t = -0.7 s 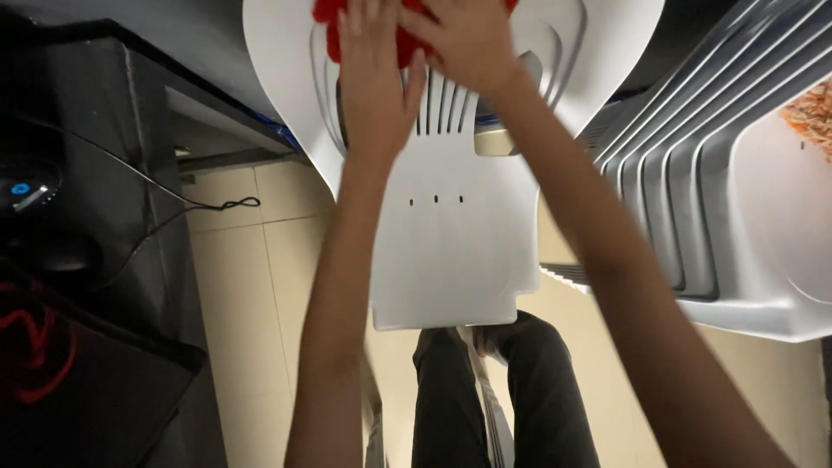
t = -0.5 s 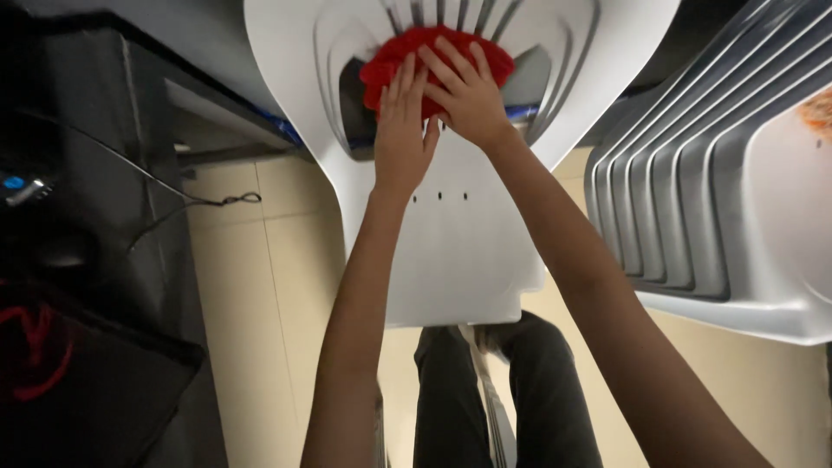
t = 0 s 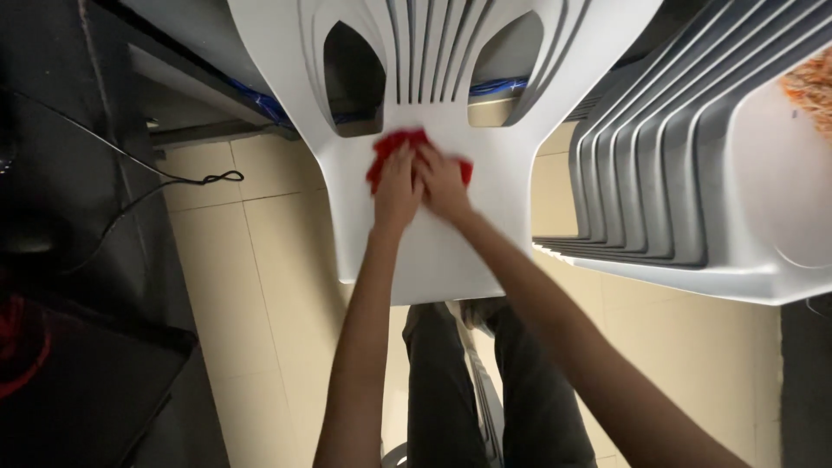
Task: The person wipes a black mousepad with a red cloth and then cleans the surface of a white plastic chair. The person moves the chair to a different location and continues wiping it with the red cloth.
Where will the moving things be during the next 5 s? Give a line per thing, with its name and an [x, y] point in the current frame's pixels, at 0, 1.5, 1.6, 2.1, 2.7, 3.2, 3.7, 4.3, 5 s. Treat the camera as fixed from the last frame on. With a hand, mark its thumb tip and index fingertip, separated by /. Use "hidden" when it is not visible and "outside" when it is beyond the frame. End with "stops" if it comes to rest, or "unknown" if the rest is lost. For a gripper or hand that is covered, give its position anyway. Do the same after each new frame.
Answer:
red cloth: [416, 159] [534, 172] [536, 178] [590, 178] [779, 246] outside outside outside outside
white plastic chair: [426, 124] [447, 105] [449, 112] [460, 111] outside outside hidden outside outside
left hand: [420, 179]/[411, 150] [366, 203]/[335, 207] [364, 207]/[332, 210] [344, 239]/[311, 242] outside outside outside outside outside
right hand: [418, 188]/[415, 162] [518, 188]/[525, 174] [522, 190]/[526, 179] [573, 202]/[582, 174] [773, 298]/[739, 247] outside/[800, 403] outside outside outside

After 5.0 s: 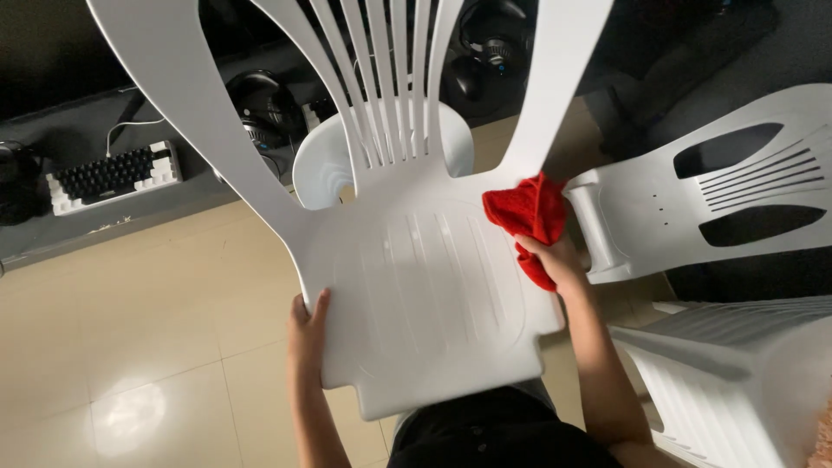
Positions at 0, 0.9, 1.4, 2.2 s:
red cloth: [529, 221] [482, 243] [506, 253] [642, 225]
white plastic chair: [406, 189] [400, 218] stops
left hand: [324, 292]/[323, 299] [365, 290]/[353, 290] [468, 271]/[471, 271] [622, 201]/[616, 207]
right hand: [523, 238]/[527, 225] [478, 254]/[488, 239] [503, 268]/[507, 256] [680, 208]/[670, 204]

